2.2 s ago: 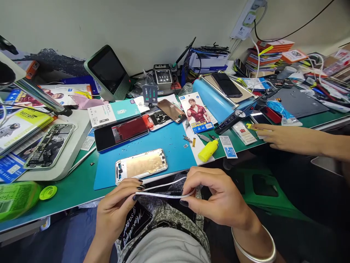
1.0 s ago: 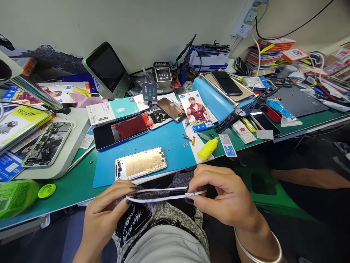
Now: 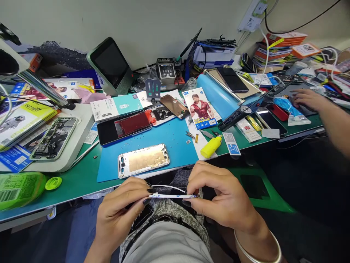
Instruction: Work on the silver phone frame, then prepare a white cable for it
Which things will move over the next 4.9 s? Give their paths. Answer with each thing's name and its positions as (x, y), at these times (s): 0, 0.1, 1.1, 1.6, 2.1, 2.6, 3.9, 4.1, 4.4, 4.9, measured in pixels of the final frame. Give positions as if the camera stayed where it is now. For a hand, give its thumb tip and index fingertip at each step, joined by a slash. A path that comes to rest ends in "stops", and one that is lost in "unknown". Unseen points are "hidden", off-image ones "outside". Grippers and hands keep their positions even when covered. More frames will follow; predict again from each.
thin white cable-like loop: (171, 193) (172, 195) (170, 194) (174, 195) (169, 198) (167, 198) (166, 221) (167, 224) (167, 217) (163, 216)
left hand: (146, 197)/(153, 196) (150, 194)/(157, 194) (137, 198)/(142, 197) (159, 205)/(165, 199) (160, 199)/(161, 203) (157, 188)/(158, 198) (165, 218)/(161, 210) (165, 219)/(160, 211) (158, 218)/(168, 214) (161, 218)/(167, 210)
right hand: (189, 192)/(191, 199) (187, 197)/(188, 204) (190, 192)/(195, 197) (188, 192)/(190, 197) (182, 195)/(181, 203) (176, 195)/(176, 202) (165, 225)/(174, 232) (167, 226)/(174, 233) (171, 219)/(176, 228) (166, 218)/(169, 227)

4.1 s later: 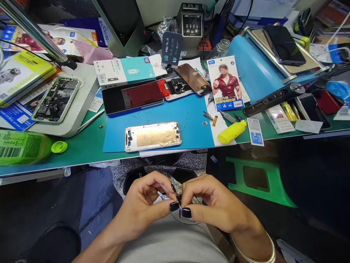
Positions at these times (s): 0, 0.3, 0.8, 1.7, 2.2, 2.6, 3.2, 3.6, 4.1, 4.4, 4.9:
thin white cable-like loop: (180, 208) (180, 201) (175, 199) (175, 185) (175, 183) (188, 207) (144, 227) (141, 226) (141, 230) (140, 230) (153, 205)
left hand: (177, 202)/(172, 193) (169, 199)/(182, 198) (172, 199)/(181, 194) (176, 194)/(180, 199) (170, 187)/(178, 173) (164, 195)/(170, 198) (135, 213)/(136, 218) (133, 209)/(133, 217) (130, 218)/(131, 226) (126, 218)/(128, 227) (128, 207)/(130, 211)
right hand: (180, 210)/(187, 218) (184, 203)/(190, 214) (178, 201)/(181, 211) (186, 177)/(174, 173) (184, 177)/(178, 183) (180, 179)/(186, 190) (181, 221)/(146, 237) (149, 226)/(137, 244) (137, 259)/(152, 244) outside/(158, 244) (161, 206)/(157, 213)

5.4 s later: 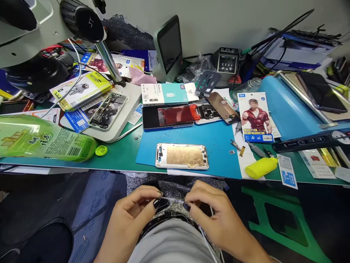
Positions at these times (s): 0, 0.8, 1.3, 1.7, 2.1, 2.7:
thin white cable-like loop: (207, 241) (171, 178) (173, 179) (173, 180) (174, 181) (180, 178)
left hand: (157, 202)/(158, 198) (154, 175)/(157, 166) (155, 176)/(157, 165) (154, 175)/(157, 165) (158, 164)/(161, 162) (156, 164)/(159, 166)
right hand: (190, 201)/(187, 209) (175, 165)/(180, 172) (175, 166)/(180, 172) (175, 167)/(179, 173) (181, 159)/(185, 164) (190, 154)/(194, 158)

